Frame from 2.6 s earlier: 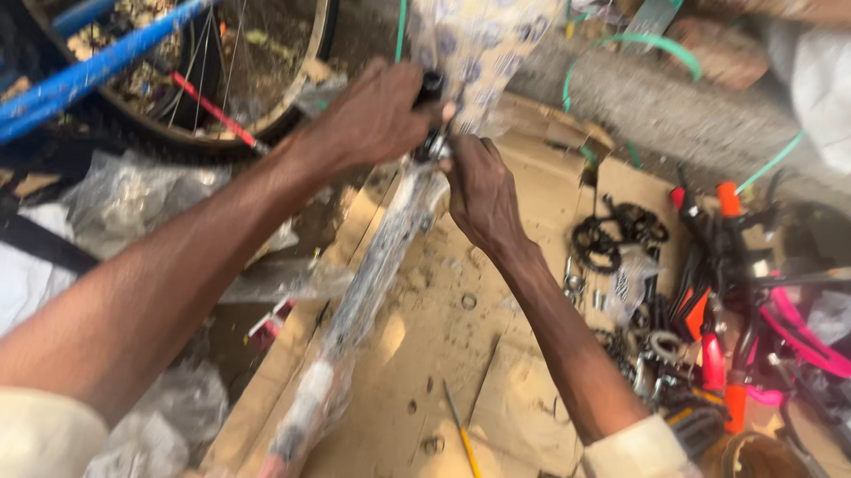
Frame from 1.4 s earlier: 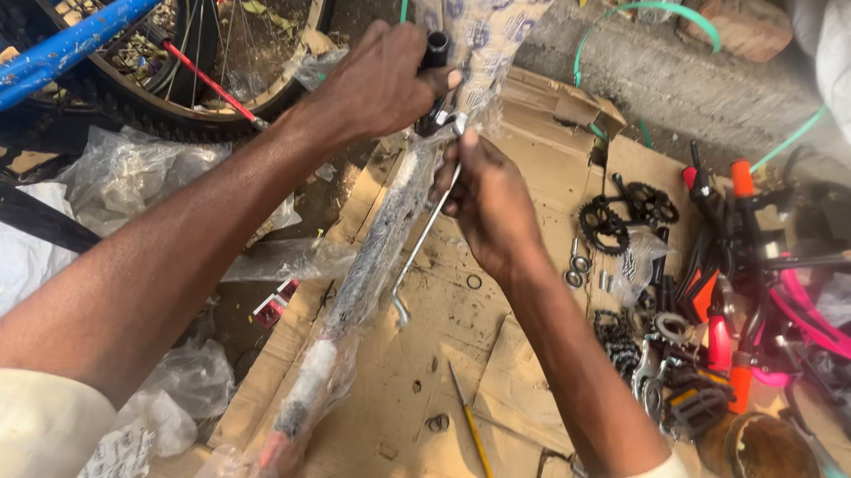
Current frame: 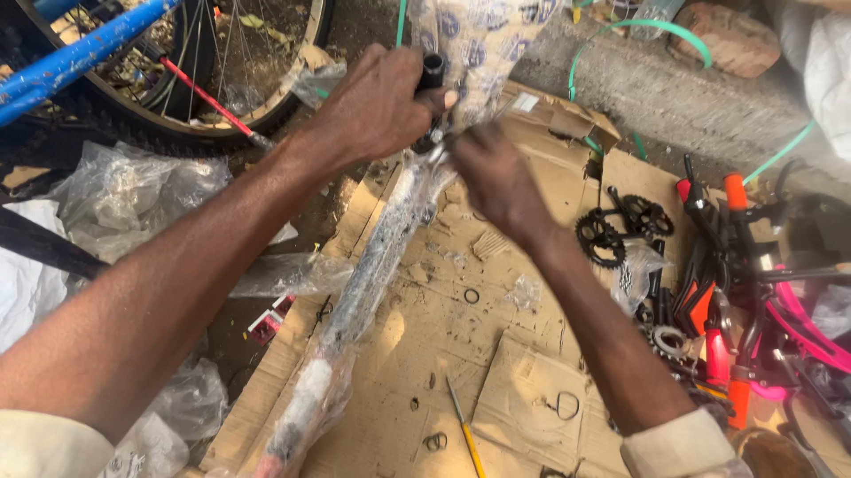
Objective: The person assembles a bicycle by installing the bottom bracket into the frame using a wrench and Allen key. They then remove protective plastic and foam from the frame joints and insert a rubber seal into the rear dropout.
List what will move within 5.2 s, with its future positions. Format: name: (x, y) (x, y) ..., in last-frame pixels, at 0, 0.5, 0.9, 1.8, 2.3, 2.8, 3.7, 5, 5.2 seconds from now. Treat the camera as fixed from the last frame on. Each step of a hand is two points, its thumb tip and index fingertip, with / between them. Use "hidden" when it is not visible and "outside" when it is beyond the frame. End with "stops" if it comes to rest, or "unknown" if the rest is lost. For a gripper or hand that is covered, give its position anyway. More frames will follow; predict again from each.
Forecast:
silver offset ring wrench: (463, 146) (473, 154) (487, 125) (490, 115) (406, 237) (482, 135) (466, 153) (447, 159) (404, 215)
left hand: (446, 96)/(423, 102) (439, 98)/(418, 109) (438, 100)/(423, 112) (437, 98)/(416, 103) (444, 100)/(419, 102) (433, 96)/(419, 104) (428, 99)/(415, 113) stops
right hand: (450, 154)/(441, 143) (454, 163)/(457, 147) (452, 149)/(456, 131) (457, 147)/(457, 131) (464, 152)/(445, 165) (453, 157)/(461, 143) (446, 155)/(449, 149) (442, 143)/(434, 150) (453, 134)/(432, 144)

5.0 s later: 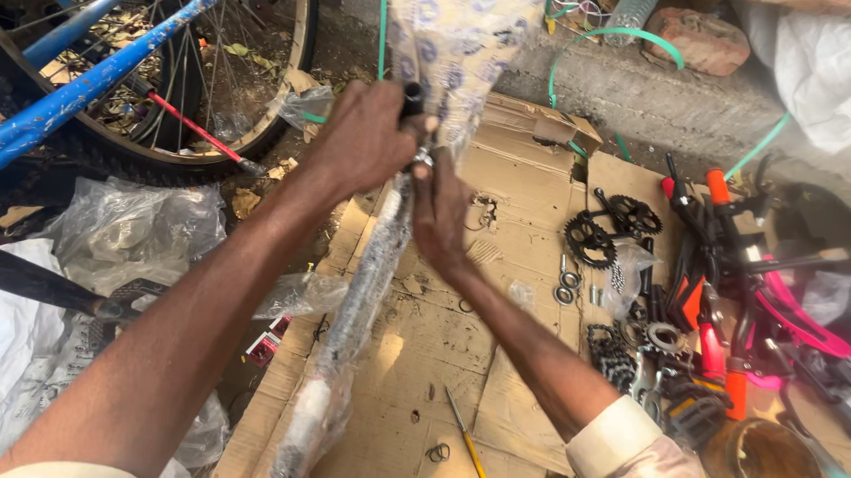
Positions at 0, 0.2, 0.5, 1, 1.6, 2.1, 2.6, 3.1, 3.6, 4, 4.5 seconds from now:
silver offset ring wrench: (432, 173) (393, 230) (446, 176) (439, 170) (450, 171) (472, 131) (395, 248) (494, 138) (495, 89) (464, 164) (422, 270)
left hand: (409, 122)/(404, 135) (412, 120)/(408, 131) (422, 118)/(410, 130) (410, 125)/(410, 132) (409, 123)/(405, 124) (414, 124)/(410, 127) (426, 128)/(418, 136) (418, 130)/(416, 130) (416, 125)/(410, 126) (415, 127)/(423, 130) (439, 137)/(436, 135)
right hand: (426, 159)/(419, 165) (437, 149)/(416, 160) (437, 171)/(425, 180) (426, 155)/(420, 152) (437, 167)/(428, 166) (434, 158)/(438, 150) (448, 165)/(431, 178) (455, 167)/(455, 157) (450, 151)/(440, 154) (431, 157)/(433, 151) (466, 185)/(450, 204)

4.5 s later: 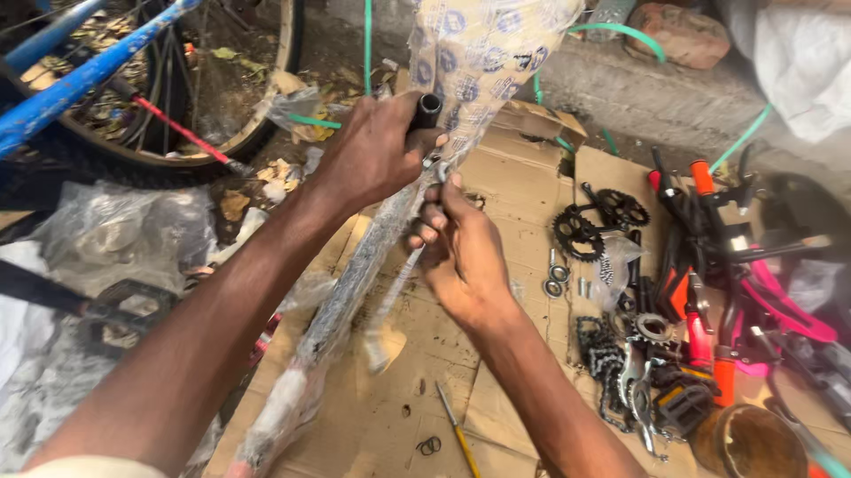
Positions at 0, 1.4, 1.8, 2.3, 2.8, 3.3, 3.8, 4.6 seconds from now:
plastic-wrapped bicycle frame: (387, 232) (380, 227) (390, 211) (370, 234) (379, 240) (377, 234) (383, 227) (369, 219)
silver offset ring wrench: (410, 266) (387, 251) (494, 145) (444, 140) (379, 259) (479, 125) (467, 129) (370, 271)
left hand: (422, 134)/(420, 132) (422, 127)/(437, 102) (433, 108)/(430, 102) (386, 120)/(386, 112) (408, 133)/(408, 120) (409, 129)/(406, 118) (367, 288)/(350, 271) (361, 283)/(344, 266)
right hand: (451, 180)/(435, 199) (437, 182)/(424, 197) (453, 158)/(453, 147) (396, 155)/(402, 152) (435, 173)/(425, 197) (420, 174)/(422, 152) (413, 177)/(434, 159) (384, 212)/(371, 237)

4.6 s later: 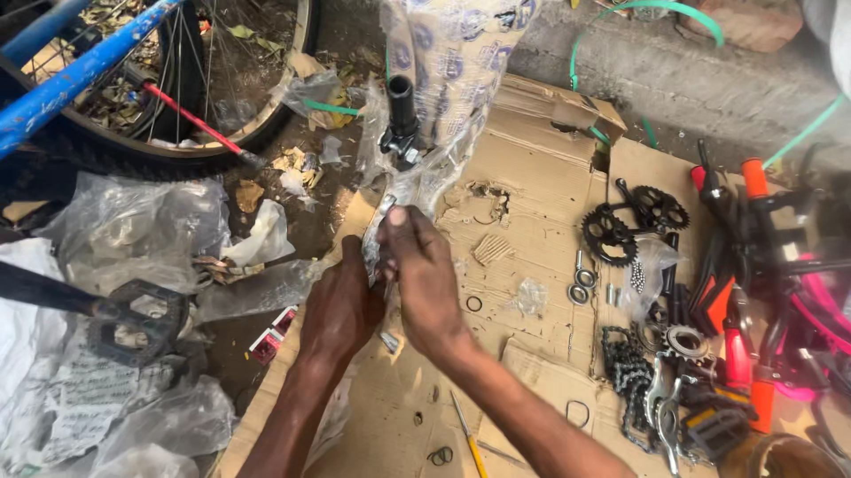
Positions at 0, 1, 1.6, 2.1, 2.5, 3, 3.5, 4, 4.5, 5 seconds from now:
plastic-wrapped bicycle frame: (388, 212) (399, 226) (400, 225) (401, 230) (403, 218) (401, 222) (400, 225) stops
silver offset ring wrench: (388, 272) (431, 186) (492, 154) (490, 141) (402, 269) (498, 137) (461, 160) (408, 267) (511, 99) (453, 183)
left hand: (379, 279)/(362, 260) (361, 289)/(365, 305) (359, 287)/(364, 305) (364, 296)/(362, 307) (363, 282)/(370, 292) (360, 284)/(365, 296) (359, 290)/(365, 302) (363, 278)/(370, 285) (363, 283)/(368, 302) (366, 293)/(372, 313)
right hand: (405, 211)/(390, 235) (443, 169)/(427, 189) (441, 177)/(447, 162) (424, 177)/(447, 159) (448, 158)/(434, 189) (437, 177)/(444, 154) (422, 167)/(433, 160) (455, 168)/(446, 197) (438, 164)/(442, 154) (438, 164)/(436, 163)

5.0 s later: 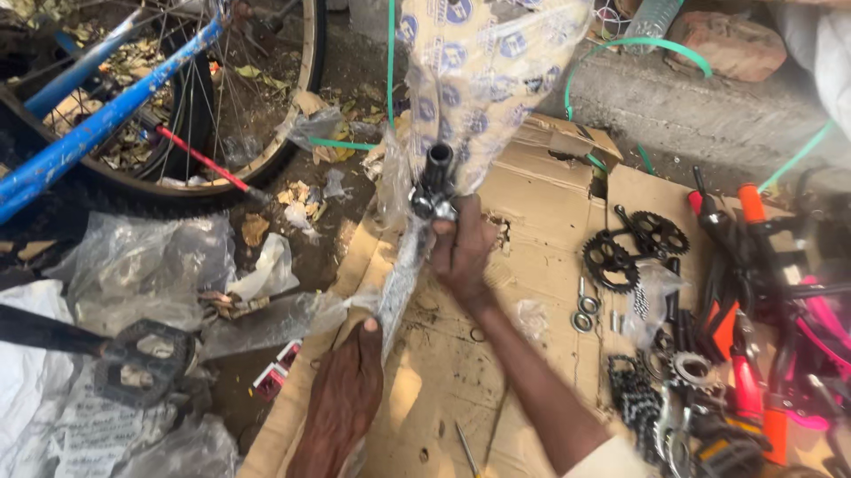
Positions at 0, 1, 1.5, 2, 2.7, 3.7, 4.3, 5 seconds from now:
silver offset ring wrench: (455, 219) (499, 172) (435, 217) (420, 315) (485, 184) (397, 305) (485, 175) (433, 217)
left hand: (370, 327)/(377, 346) (371, 319)/(376, 338) (360, 316)/(366, 336) (372, 313)/(378, 332) (366, 315)/(370, 337) (367, 301)/(378, 337) (361, 312)/(367, 332) (359, 303)/(370, 352)
right hand: (440, 202)/(438, 199) (457, 211)/(462, 199) (429, 208)/(419, 206) (463, 211)/(451, 234) (444, 211)/(447, 194) (440, 185)/(436, 213) (441, 207)/(442, 190) (433, 203)/(419, 218)

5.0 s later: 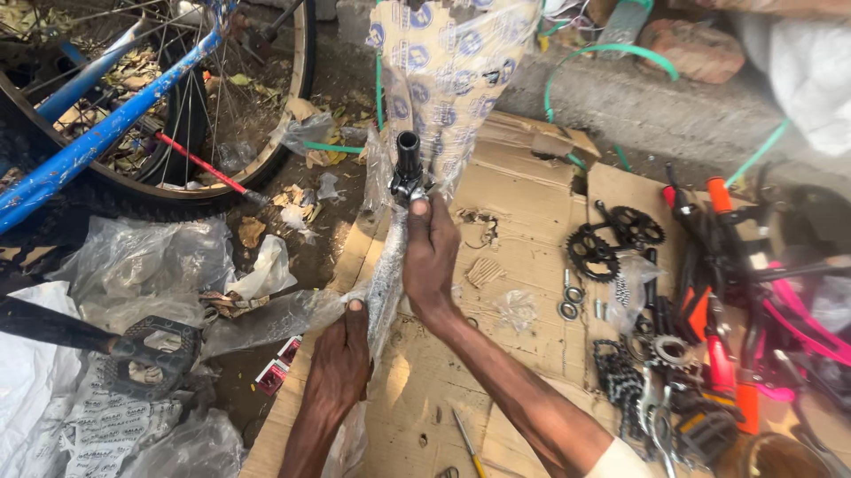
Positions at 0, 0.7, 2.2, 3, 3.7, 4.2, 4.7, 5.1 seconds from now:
plastic-wrapped bicycle frame: (394, 248) (393, 245) (431, 277) (391, 287) (380, 291) (373, 289) stops
silver offset ring wrench: (423, 212) (451, 343) (494, 401) stops
left hand: (353, 300)/(364, 348) (390, 316)/(364, 304) (319, 356)/(298, 313) (314, 344)/(299, 313) (424, 373)/(404, 314) (438, 364)/(397, 316) (440, 361)/(401, 315) (442, 356)/(405, 313)
right hand: (422, 202)/(409, 216) (432, 292)/(430, 303) (431, 160)/(439, 153) (510, 316)/(504, 304) (466, 336)/(469, 330) (468, 343)/(467, 333) (487, 304)/(487, 295) (444, 282)/(455, 288)

